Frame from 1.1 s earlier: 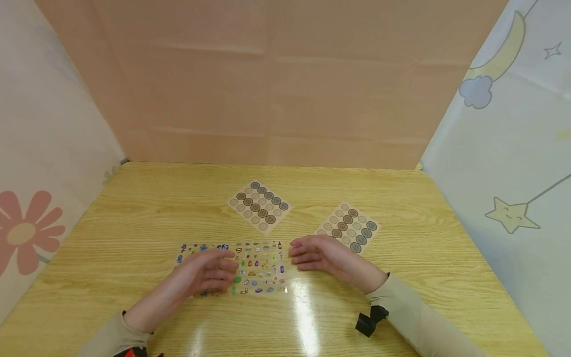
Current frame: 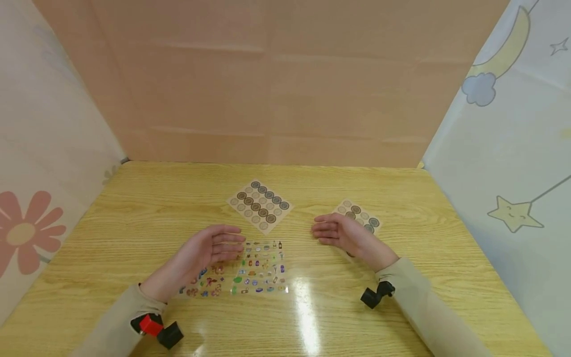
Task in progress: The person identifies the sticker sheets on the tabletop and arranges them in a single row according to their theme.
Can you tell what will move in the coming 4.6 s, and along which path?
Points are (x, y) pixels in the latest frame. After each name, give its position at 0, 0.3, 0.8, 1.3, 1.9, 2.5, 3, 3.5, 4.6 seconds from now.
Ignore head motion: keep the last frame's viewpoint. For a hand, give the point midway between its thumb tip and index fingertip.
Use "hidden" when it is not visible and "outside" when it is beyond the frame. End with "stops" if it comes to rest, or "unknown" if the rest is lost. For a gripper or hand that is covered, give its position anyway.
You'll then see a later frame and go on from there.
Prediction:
tan sheet of round stickers: (260, 206) (260, 206) (260, 206) (260, 206) (260, 206) (259, 205) (260, 204) (261, 202) (262, 193)
left hand: (236, 229) (237, 224) (226, 200) (226, 192) (219, 191) (218, 190) (222, 189) (234, 201) (242, 189)
right hand: (326, 220) (330, 212) (326, 200) (318, 196) (309, 196) unknown

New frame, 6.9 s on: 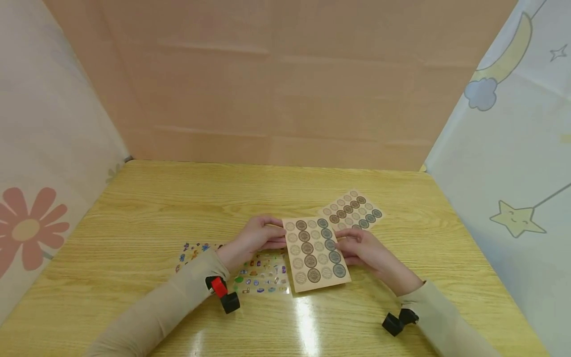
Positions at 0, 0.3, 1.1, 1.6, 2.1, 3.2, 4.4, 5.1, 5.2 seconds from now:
left hand: (290, 231) (291, 232) (292, 226) (290, 224) (290, 228) (288, 226) (299, 203) (311, 187) (311, 187)
right hand: (340, 243) (342, 248) (344, 244) (346, 242) (350, 242) (351, 243) (371, 226) (391, 218) (392, 218)

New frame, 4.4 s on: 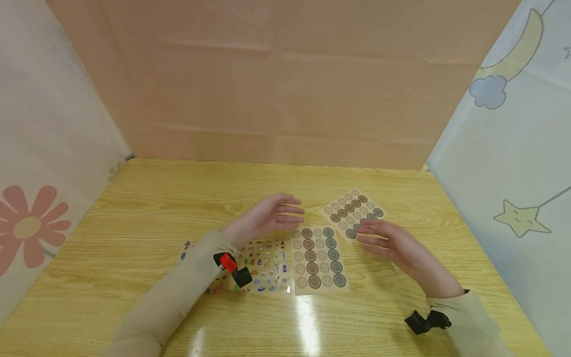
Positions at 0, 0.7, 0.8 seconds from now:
left hand: (301, 201) (313, 185) (313, 186)
right hand: (373, 225) (394, 217) (394, 217)

